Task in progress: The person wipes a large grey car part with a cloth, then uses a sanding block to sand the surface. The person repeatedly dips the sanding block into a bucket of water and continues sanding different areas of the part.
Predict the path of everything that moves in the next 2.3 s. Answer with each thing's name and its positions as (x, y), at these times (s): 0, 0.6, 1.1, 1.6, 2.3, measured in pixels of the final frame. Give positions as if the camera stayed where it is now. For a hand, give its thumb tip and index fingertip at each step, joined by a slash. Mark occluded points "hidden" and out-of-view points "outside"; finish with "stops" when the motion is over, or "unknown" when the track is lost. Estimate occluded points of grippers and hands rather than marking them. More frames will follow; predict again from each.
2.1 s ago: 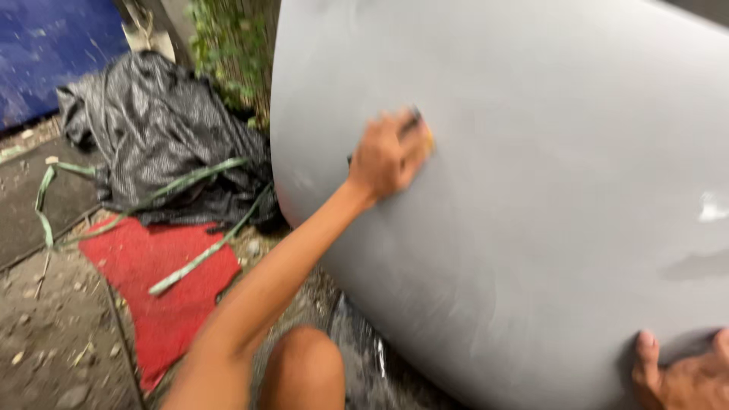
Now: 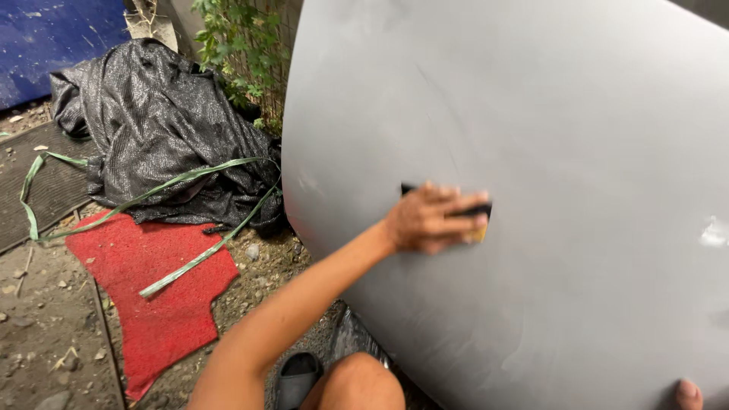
yellow sanding block with black sandpaper: (451, 210) (456, 195) (471, 147) (432, 44) (421, 136)
left hand: (474, 224)/(484, 208) (473, 225)/(488, 214) (497, 159)/(506, 146) (470, 40)/(462, 28) (437, 142)/(437, 142)

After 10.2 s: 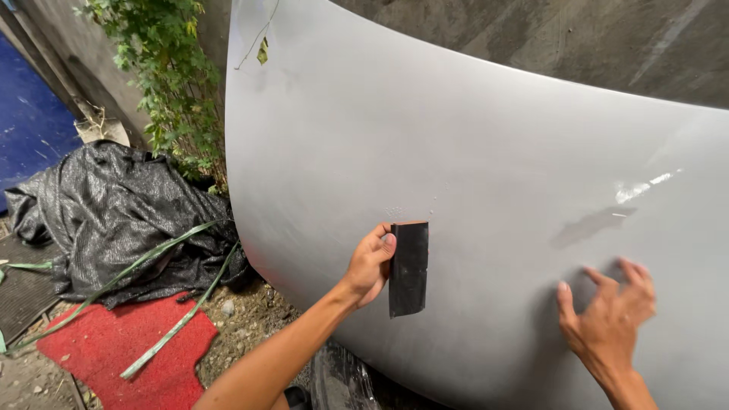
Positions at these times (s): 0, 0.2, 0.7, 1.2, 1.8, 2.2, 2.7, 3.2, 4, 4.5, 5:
yellow sanding block with black sandpaper: (408, 266) (407, 278) (391, 282) (413, 259) (411, 221) (398, 265) (398, 204) (377, 185) (456, 112) (376, 280) (387, 251)
left hand: (397, 230)/(409, 229) (388, 240)/(404, 242) (371, 243)/(391, 248) (389, 234)/(394, 226) (386, 243)/(388, 239) (379, 249)/(375, 239) (355, 248)/(355, 230) (341, 231)/(307, 196) (334, 239)/(304, 198) (318, 237)/(291, 206) (314, 229)/(288, 203)
right hand: (551, 284)/(583, 271) (483, 272)/(479, 260) (424, 251)/(404, 245) (437, 230)/(423, 217) (414, 204)/(415, 197) (398, 242)/(396, 229) (389, 210)/(397, 201) (362, 182)/(364, 168) (432, 119)/(441, 120) (370, 285)/(361, 270) (383, 256)/(378, 245)

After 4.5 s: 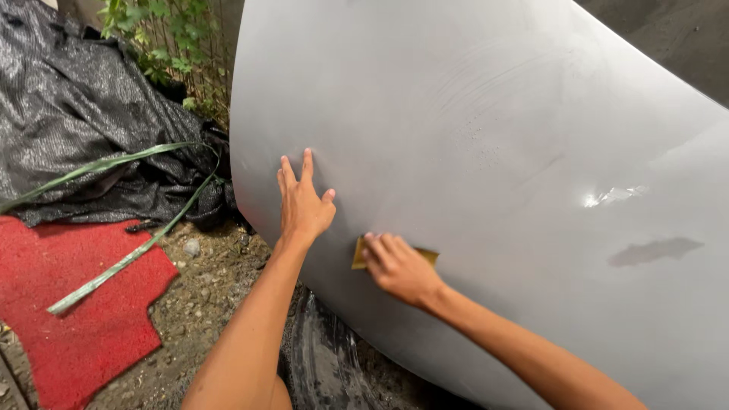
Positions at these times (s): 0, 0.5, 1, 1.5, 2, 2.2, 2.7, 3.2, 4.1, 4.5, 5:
yellow sanding block with black sandpaper: (392, 255) (413, 226) (426, 159) (341, 304) (342, 199) (343, 150) (269, 95) (247, 167) (271, 207) (268, 201) (287, 43)
left hand: (331, 194)/(305, 150) (332, 185)/(305, 146) (316, 181)/(292, 149) (306, 175)/(290, 148) (382, 267)/(375, 241) (375, 222)/(375, 207) (355, 182)/(357, 158) (352, 181)/(354, 156) (369, 180)/(363, 192) (407, 193)/(395, 208) (350, 174)/(339, 160)
right hand: (384, 259)/(377, 241) (405, 230)/(404, 218) (404, 176)/(405, 160) (323, 304)/(320, 288) unknown

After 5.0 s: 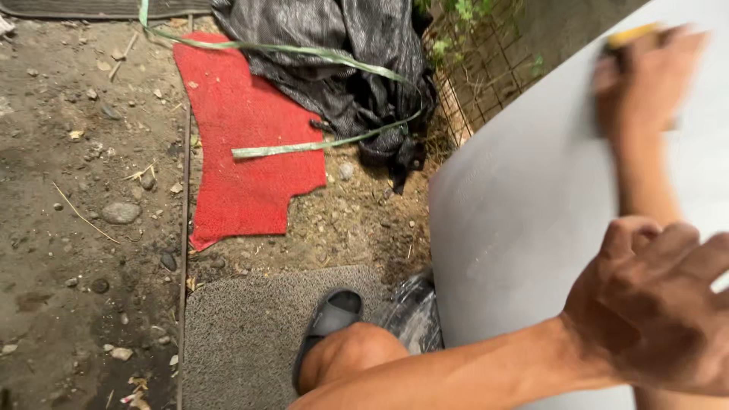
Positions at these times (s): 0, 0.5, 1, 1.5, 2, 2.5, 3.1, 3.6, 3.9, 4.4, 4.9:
yellow sanding block with black sandpaper: (638, 68) outside (462, 203) (452, 229) (468, 283) (482, 335) (509, 356) (509, 370) (459, 177) outside outside
left hand: outside/(724, 298) (690, 294)/outside (721, 332)/outside (718, 333)/outside (623, 219)/(647, 195) (566, 196)/(590, 167) (597, 212)/(618, 182) (577, 193)/(586, 170) (549, 193)/(554, 175) (613, 244)/(635, 231) outside
right hand: (585, 82)/(591, 72) (677, 37)/(692, 38) (450, 190)/(453, 184) (437, 208)/(438, 195) (451, 302)/(443, 284) (450, 311)/(442, 294) (482, 329)/(473, 313) (482, 355)/(473, 337) (464, 227)/(467, 206) outside outside

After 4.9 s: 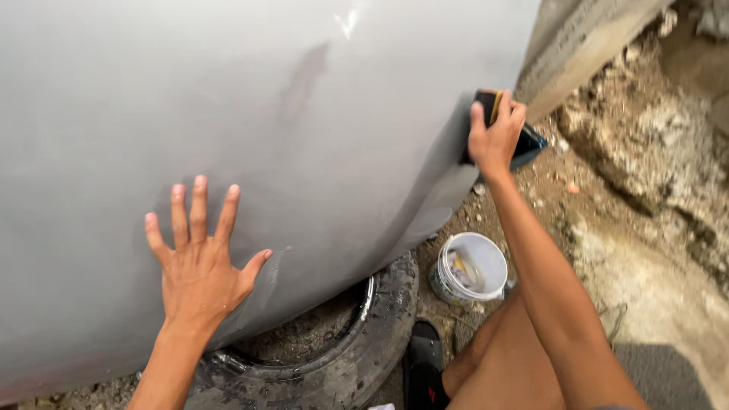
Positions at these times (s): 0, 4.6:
left hand: (264, 252)/(231, 192) (229, 273)/(178, 212)
right hand: (464, 108)/(499, 88) (457, 118)/(469, 107)

